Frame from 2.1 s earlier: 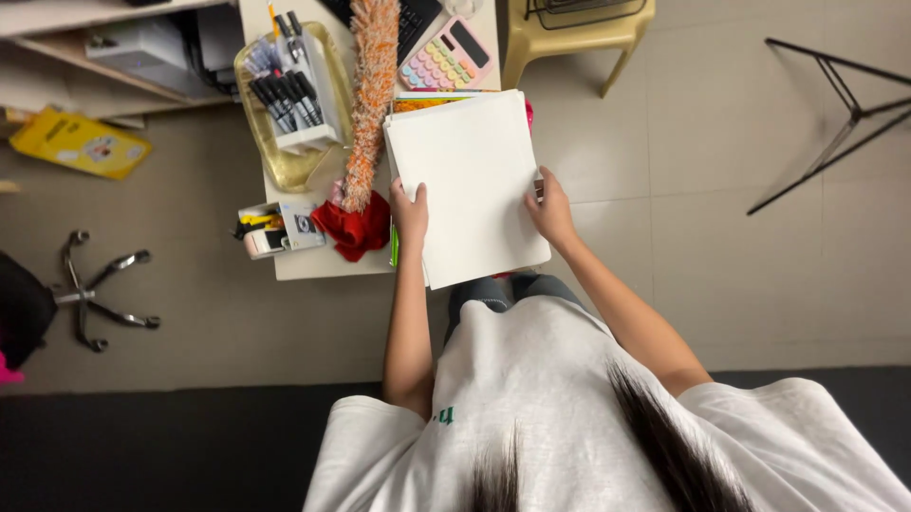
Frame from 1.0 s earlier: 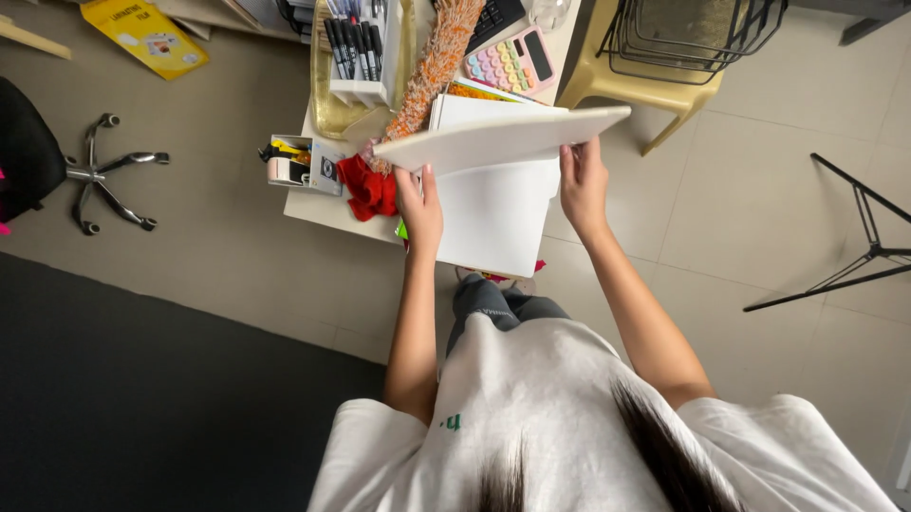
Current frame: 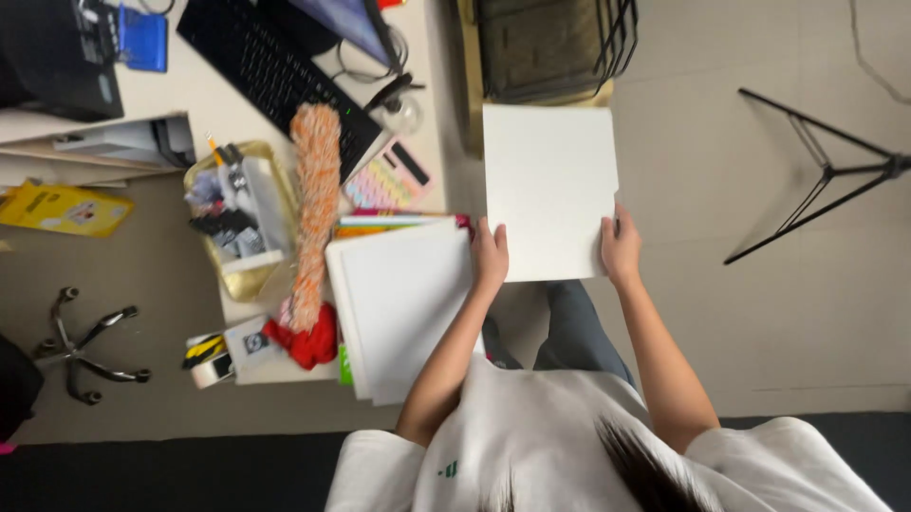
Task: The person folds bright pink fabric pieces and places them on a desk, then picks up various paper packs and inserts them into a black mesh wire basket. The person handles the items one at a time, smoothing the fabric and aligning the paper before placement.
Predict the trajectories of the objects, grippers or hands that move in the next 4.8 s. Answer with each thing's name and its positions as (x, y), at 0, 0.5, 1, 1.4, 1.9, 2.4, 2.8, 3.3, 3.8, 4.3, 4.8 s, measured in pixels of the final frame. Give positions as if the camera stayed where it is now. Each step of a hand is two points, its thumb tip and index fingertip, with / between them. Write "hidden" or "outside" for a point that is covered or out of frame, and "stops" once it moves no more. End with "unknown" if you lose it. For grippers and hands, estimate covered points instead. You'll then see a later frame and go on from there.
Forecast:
white folder stack: (551, 191) (589, 124) (586, 138) (578, 98) (561, 66) (555, 43) (560, 30) (559, 19) stops
left hand: (501, 218)/(486, 206) (538, 185)/(528, 184) (538, 203)/(531, 204) (527, 164)/(522, 167) (513, 124)/(505, 127) (509, 121)/(496, 116) (520, 123)/(514, 120) (514, 108)/(506, 107) (516, 101)/(513, 98) (555, 133)/(553, 123) (424, 275)/(409, 265)
right hand: (606, 212)/(615, 198) (638, 154)/(642, 142) (630, 175)/(634, 166) (620, 136)/(624, 126) (602, 123)/(601, 120) (598, 107)/(595, 90) (603, 101)/(605, 105) (613, 81)/(610, 79) (608, 76)/(609, 71) (572, 135)/(564, 128) (512, 261)/(497, 239)

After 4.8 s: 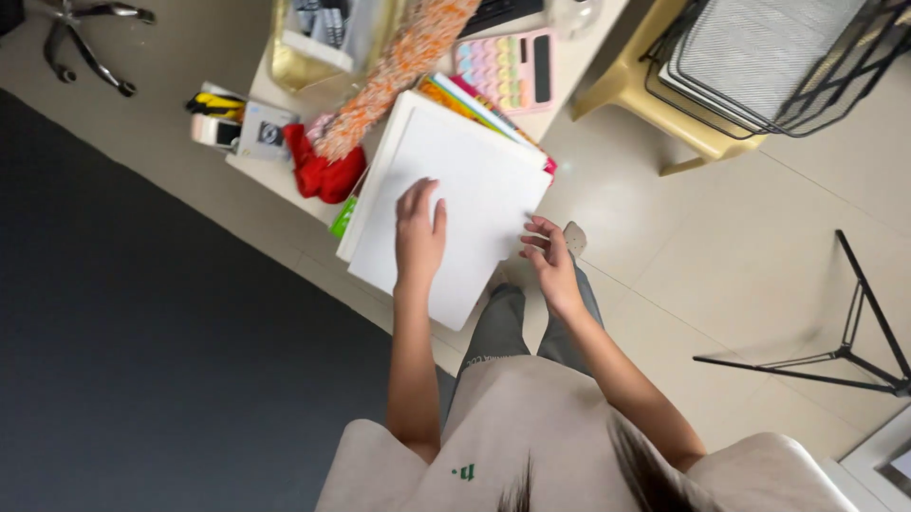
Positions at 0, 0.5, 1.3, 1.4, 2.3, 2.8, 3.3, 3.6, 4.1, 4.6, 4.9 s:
white folder stack: (453, 208) (449, 217) (458, 208) (446, 199) (432, 186) (650, 184) (671, 187) (691, 159) (723, 98) (748, 64) (757, 45)
left hand: (443, 204)/(435, 185) (412, 232)/(377, 206) (392, 230)/(377, 212) (375, 228)/(360, 211) (386, 228)/(367, 209) (556, 231)/(549, 210) (600, 213)/(588, 198) (616, 184)/(597, 167) (639, 130)/(624, 116) (656, 102)/(644, 89) (647, 104)/(637, 102)
right hand: (530, 249)/(532, 220) (501, 262)/(535, 234) (512, 254)/(523, 240) (507, 248)/(520, 232) (499, 233)/(505, 230) (670, 254)/(682, 238) (700, 246)/(706, 234) (708, 222)/(712, 214) (722, 183)/(731, 172) (732, 164)/(726, 164) (742, 145)/(742, 146)

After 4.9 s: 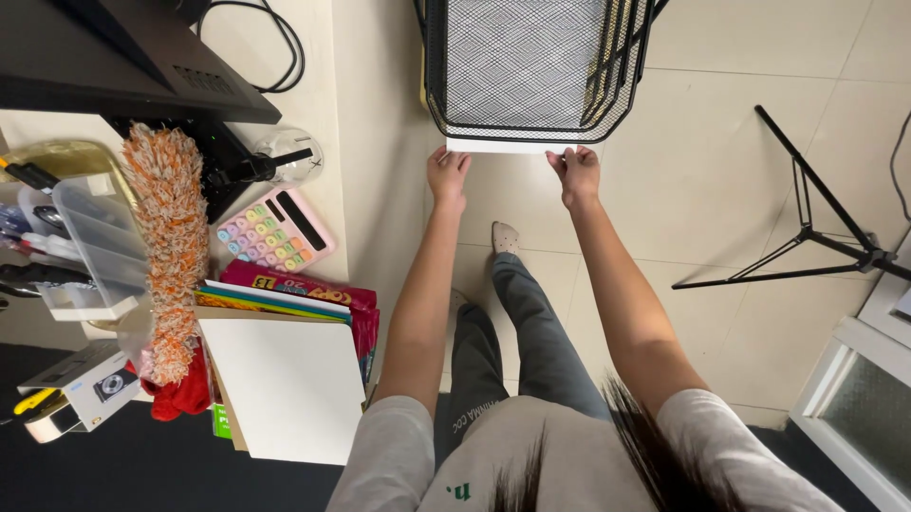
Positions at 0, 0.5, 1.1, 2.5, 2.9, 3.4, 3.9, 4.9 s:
white folder stack: (515, 63) (515, 48) (505, 31) (505, 31) (505, 31) (505, 31) (505, 31) hidden
white folder stack: (285, 388) (285, 388) (285, 388) (340, 358) (244, 445) (300, 340) (468, 241) (512, 91)
left hand: (455, 150)/(448, 148) (456, 133)/(452, 124) (474, 171)/(471, 152) (307, 372)/(280, 360) (211, 441)/(181, 441) (281, 394)/(268, 380) (425, 264)/(413, 248) (453, 161)/(444, 153)
right hand: (568, 149)/(570, 149) (564, 125)/(569, 114) (535, 177)/(545, 150) (391, 352)/(403, 334) (318, 423)/(330, 411) (393, 348)/(400, 337) (535, 264)/(542, 246) (564, 138)/(572, 124)

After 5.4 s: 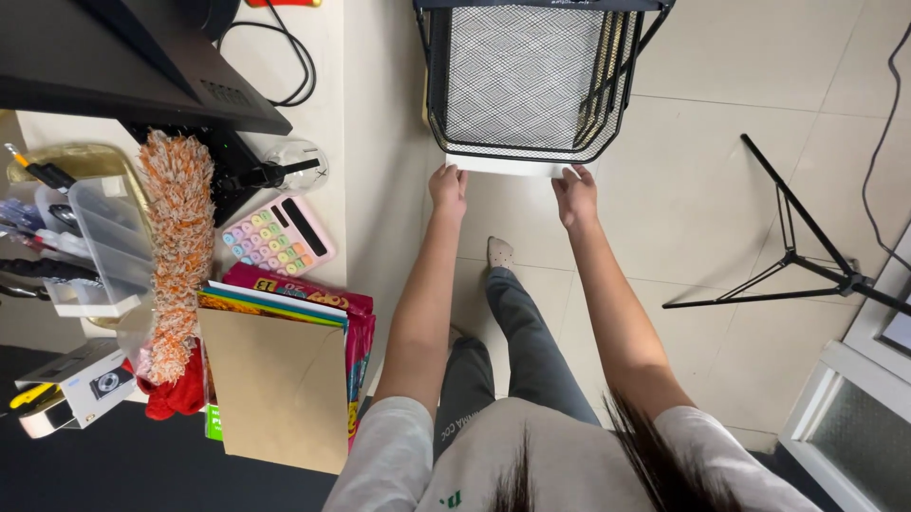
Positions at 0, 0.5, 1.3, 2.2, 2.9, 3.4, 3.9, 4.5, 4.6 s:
white folder stack: (518, 88) (519, 68) (518, 15) stops
brown envelopes: (278, 388) (278, 388) (278, 388) (296, 353) (168, 420) (216, 388) (298, 299) (508, 209) (509, 195)
left hand: (455, 162)/(457, 158) (462, 145)/(448, 133) (313, 365)/(307, 342) (265, 348)/(253, 346) (169, 412)/(133, 395) (203, 383)/(180, 369) (258, 349)/(246, 331) (461, 227)/(448, 214) (466, 217)/(452, 206)
right hand: (566, 168)/(571, 160) (563, 158)/(573, 143) (376, 359)/(364, 325) (344, 381)/(352, 340) (272, 413)/(263, 400) (293, 375)/(285, 351) (390, 317)/(397, 297) (561, 236)/(567, 219) (564, 227)/(569, 210)

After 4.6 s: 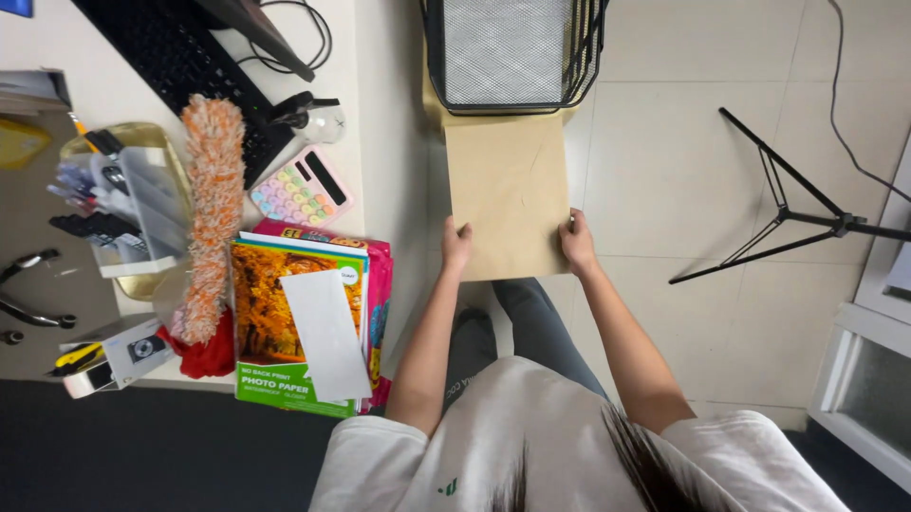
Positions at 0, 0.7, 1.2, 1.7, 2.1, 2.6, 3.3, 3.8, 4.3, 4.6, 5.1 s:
brown envelopes: (508, 196) (502, 135) (501, 69) (498, 37) (502, 37) (499, 30) (489, 20) stops
small white envelope: (327, 336) (327, 336) (327, 336) (327, 336) (327, 336) (327, 336) (327, 336) (327, 336) (345, 281) (268, 273) (381, 204)
left hand: (470, 222)/(456, 214) (461, 166)/(446, 157) (455, 158)/(450, 155) (460, 125)/(463, 122) (460, 117)/(463, 114) (459, 110)/(459, 105) (468, 146)/(462, 131) (326, 281)/(309, 264) (344, 298)/(328, 287) (284, 309)/(281, 300) (364, 235)/(357, 224)
right hand: (562, 223)/(565, 208) (555, 186)/(554, 177) (550, 135)/(545, 135) (544, 107)/(544, 100) (547, 103)/(544, 98) (550, 102)/(547, 96) (513, 139)/(511, 126) (385, 287)/(372, 266) (360, 304)/(361, 289) (316, 306)/(321, 297) (408, 233)/(409, 220)

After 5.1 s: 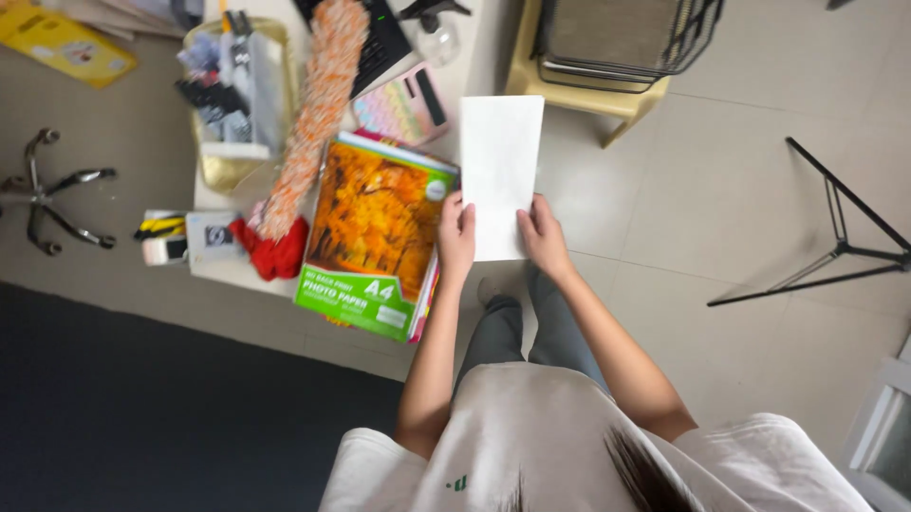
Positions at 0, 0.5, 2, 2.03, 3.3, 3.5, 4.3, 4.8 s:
small white envelope: (500, 176) (604, 139) (647, 18) (646, 18) (595, 9) stops
left hand: (473, 206)/(467, 194) (576, 163)/(568, 149) (598, 91)/(596, 89) (596, 91)/(595, 89) (536, 86)/(534, 84) (519, 85)/(544, 80) (532, 95)/(550, 100) (522, 176)/(524, 159)
right hand: (520, 211)/(521, 198) (614, 171)/(614, 161) (644, 92)/(647, 88) (643, 92)/(647, 88) (634, 101)/(636, 98) (653, 96)/(647, 92) (659, 110)/(636, 110) (535, 183)/(526, 162)

